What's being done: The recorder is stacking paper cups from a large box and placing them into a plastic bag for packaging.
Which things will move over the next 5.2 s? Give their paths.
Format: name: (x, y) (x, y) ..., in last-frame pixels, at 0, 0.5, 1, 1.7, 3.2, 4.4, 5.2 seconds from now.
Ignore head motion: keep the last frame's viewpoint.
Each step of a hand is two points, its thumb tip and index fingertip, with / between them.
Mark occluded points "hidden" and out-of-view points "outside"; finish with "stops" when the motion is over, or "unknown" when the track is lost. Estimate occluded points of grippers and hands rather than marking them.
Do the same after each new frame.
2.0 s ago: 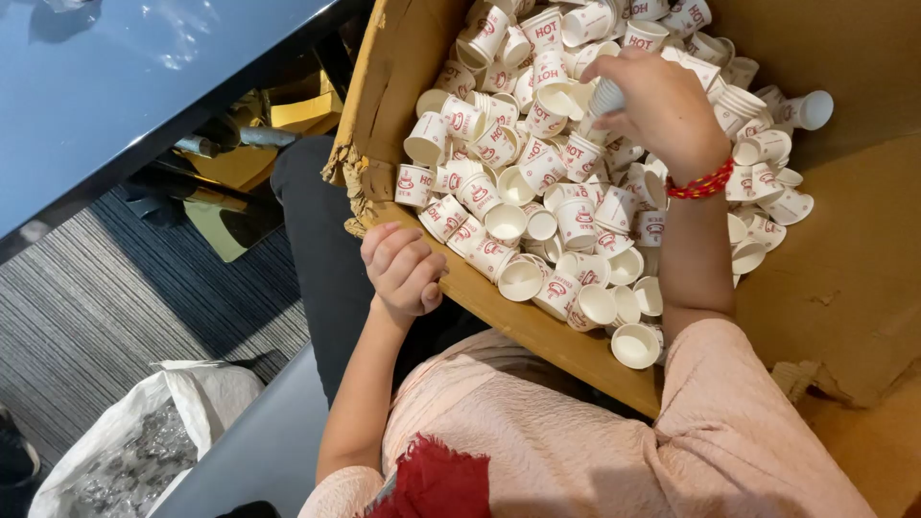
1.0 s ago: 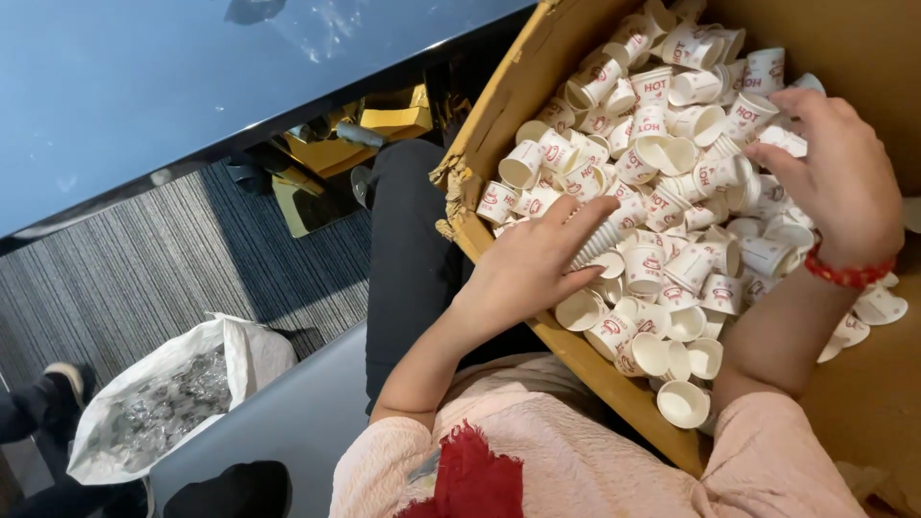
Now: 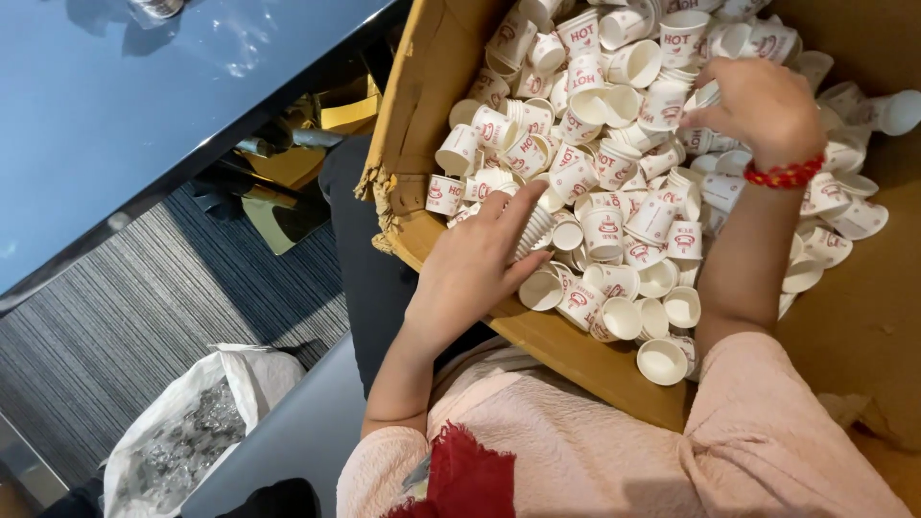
tall stack of white paper cups: (530, 230) (519, 219) (529, 215) (520, 193) (514, 199) (428, 210) (482, 172)
short stack of white paper cups: (702, 101) (554, 163) (548, 184) hidden hidden hidden hidden
left hand: (547, 256)/(540, 176) (538, 247)/(505, 141) (544, 248)/(518, 143) (528, 228)/(518, 142) (524, 236)/(514, 146) (348, 197)/(364, 179) (415, 147)/(471, 127)
right hand: (684, 126)/(710, 81) (568, 170)/(551, 119) (561, 191)/(554, 146) (561, 179)/(554, 151) (562, 181)/(531, 161) (545, 294)/(492, 229) (625, 113)/(604, 98)

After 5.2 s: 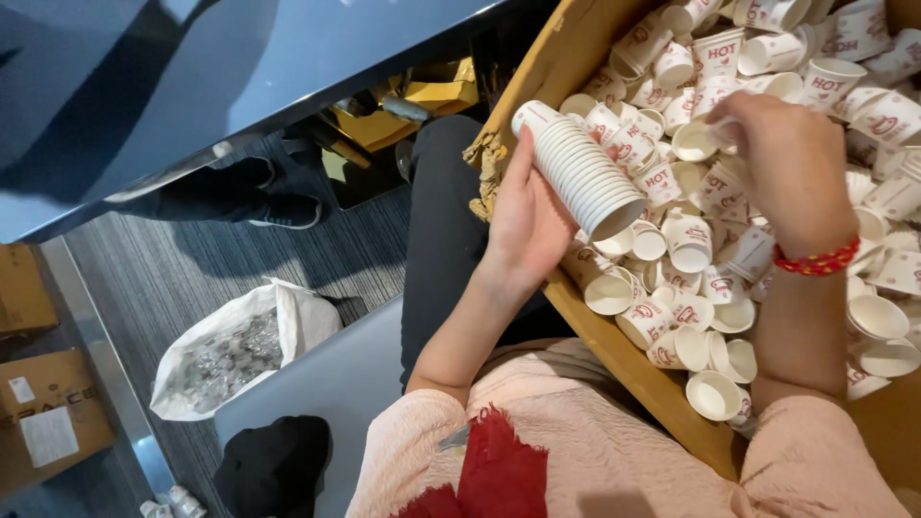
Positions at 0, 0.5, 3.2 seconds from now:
tall stack of white paper cups: (578, 170) (578, 164) outside
left hand: (520, 130)/(579, 123) (520, 127)/(580, 118) outside
right hand: (738, 145)/(720, 125) (700, 182)/(694, 152) (558, 251)/(525, 236)

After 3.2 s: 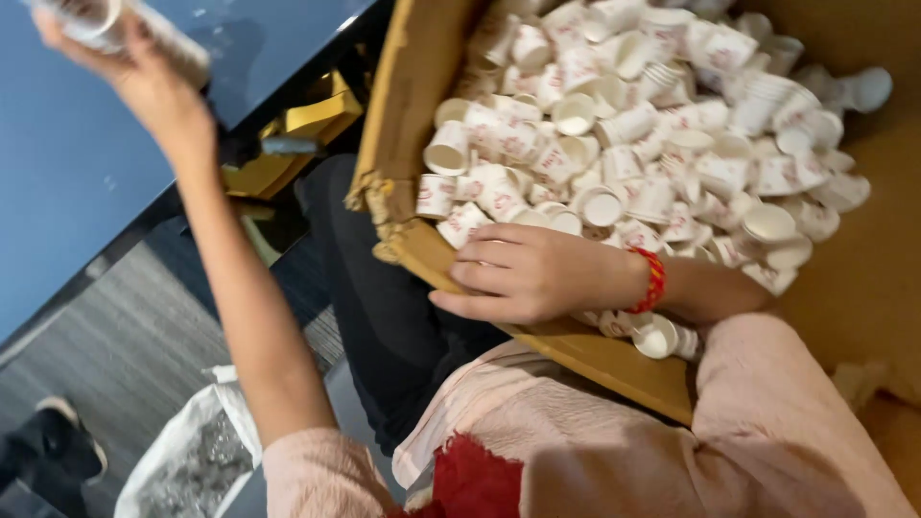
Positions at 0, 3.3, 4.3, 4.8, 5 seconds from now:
tall stack of white paper cups: (141, 32) (197, 70) (213, 65) stops
left hand: (136, 39)/(48, 32) (167, 44)/(166, 52) (548, 285)/(526, 254) (552, 293)/(530, 274) (535, 286)/(520, 272)
right hand: (476, 291)/(438, 291) (628, 201)/(616, 203) (581, 268)/(542, 262) (684, 101)/(671, 95) unknown

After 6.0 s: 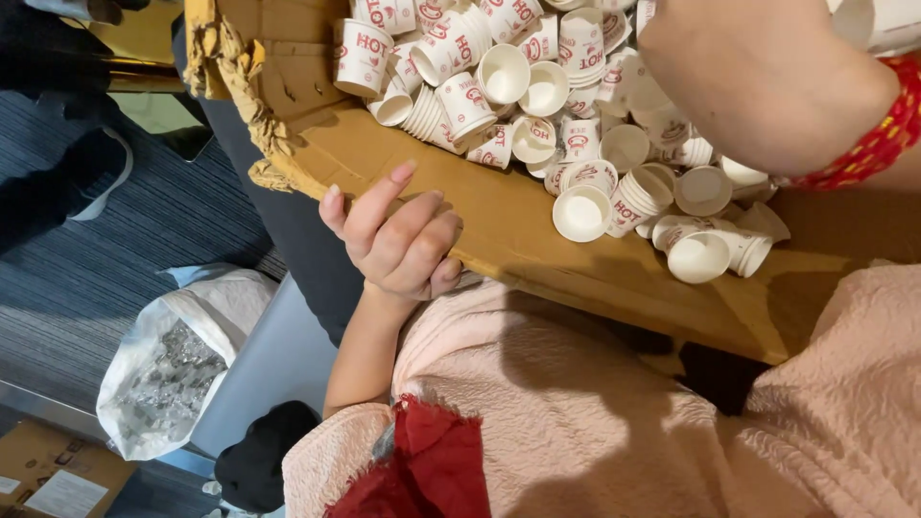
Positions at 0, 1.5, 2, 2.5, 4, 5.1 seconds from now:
large cardboard box of cups: (561, 129) outside stops
left hand: (454, 259)/(455, 217) (478, 205)/(459, 169) (277, 243)/(63, 111) (175, 177)/(182, 156) outside outside
right hand: (677, 91)/(675, 79) outside outside unknown

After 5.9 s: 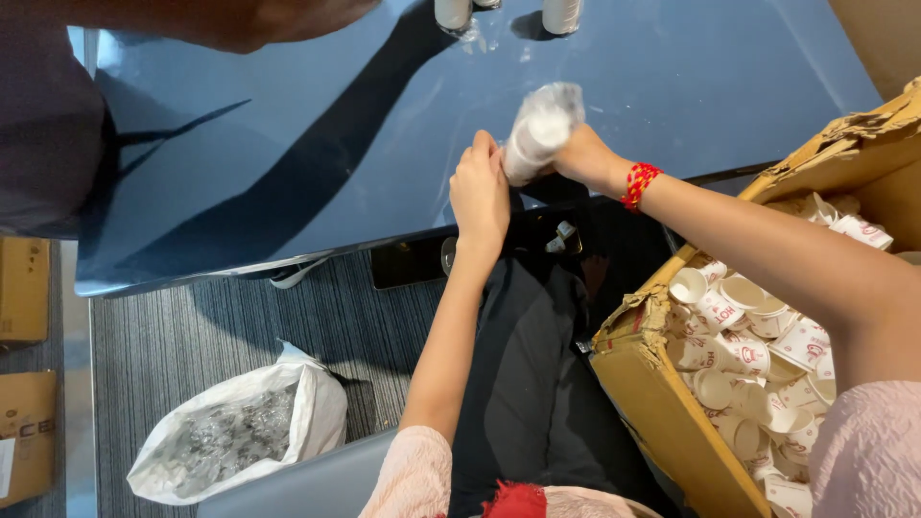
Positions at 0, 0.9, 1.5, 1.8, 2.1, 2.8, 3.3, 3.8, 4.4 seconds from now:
tall stack of white paper cups: (534, 144) (567, 390) (584, 437) (582, 442) (578, 430) (539, 290) (524, 107) (532, 68) (536, 55)
clear plastic sleeve bag: (544, 127) (572, 376) (588, 434) (583, 447) (579, 435) (539, 290) (524, 107) (532, 68) (536, 55)
left hand: (496, 151)/(491, 155) (572, 404)/(556, 354) (606, 449)/(580, 418) (604, 449)/(571, 400) (598, 460)/(568, 375) (614, 325)/(566, 249) (539, 100)/(520, 98) (526, 75)/(515, 65) (518, 111)/(513, 82)
right hand: (536, 142)/(531, 138) (582, 412)/(580, 401) (593, 415)/(601, 411) (596, 437)/(596, 435) (578, 465)/(571, 429) (620, 367)/(612, 318) (571, 437)/(546, 398) (567, 458)/(545, 417) (547, 446)/(542, 430)

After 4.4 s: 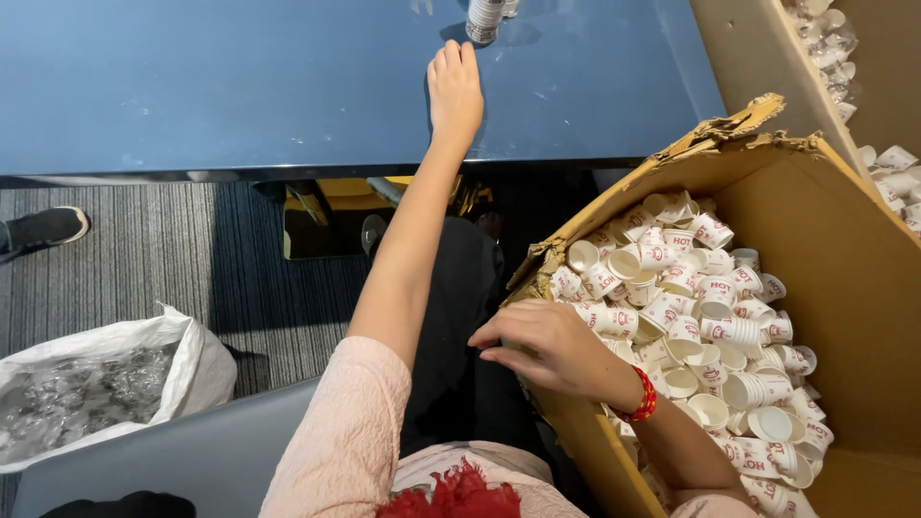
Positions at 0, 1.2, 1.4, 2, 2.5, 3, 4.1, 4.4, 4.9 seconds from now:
small stack of white paper cups: hidden (749, 335) (756, 322) (774, 321) (764, 335) (657, 343) (647, 343) (645, 342) (647, 356)
left hand: (464, 73)/(462, 42) (601, 429)/(600, 402) (597, 432)/(596, 402) (589, 433)/(592, 402) (668, 429)/(693, 362) (656, 368)/(678, 303) (643, 371)/(666, 309) (642, 372)/(667, 301) (633, 391)/(682, 302)
right hand: (485, 358)/(481, 344) (758, 317)/(789, 305) (746, 326)/(778, 309) (750, 335)/(768, 319) (751, 350)/(790, 328) (658, 342)/(661, 315) (659, 324)/(661, 329) (656, 324)/(654, 316) (737, 356)/(774, 359)

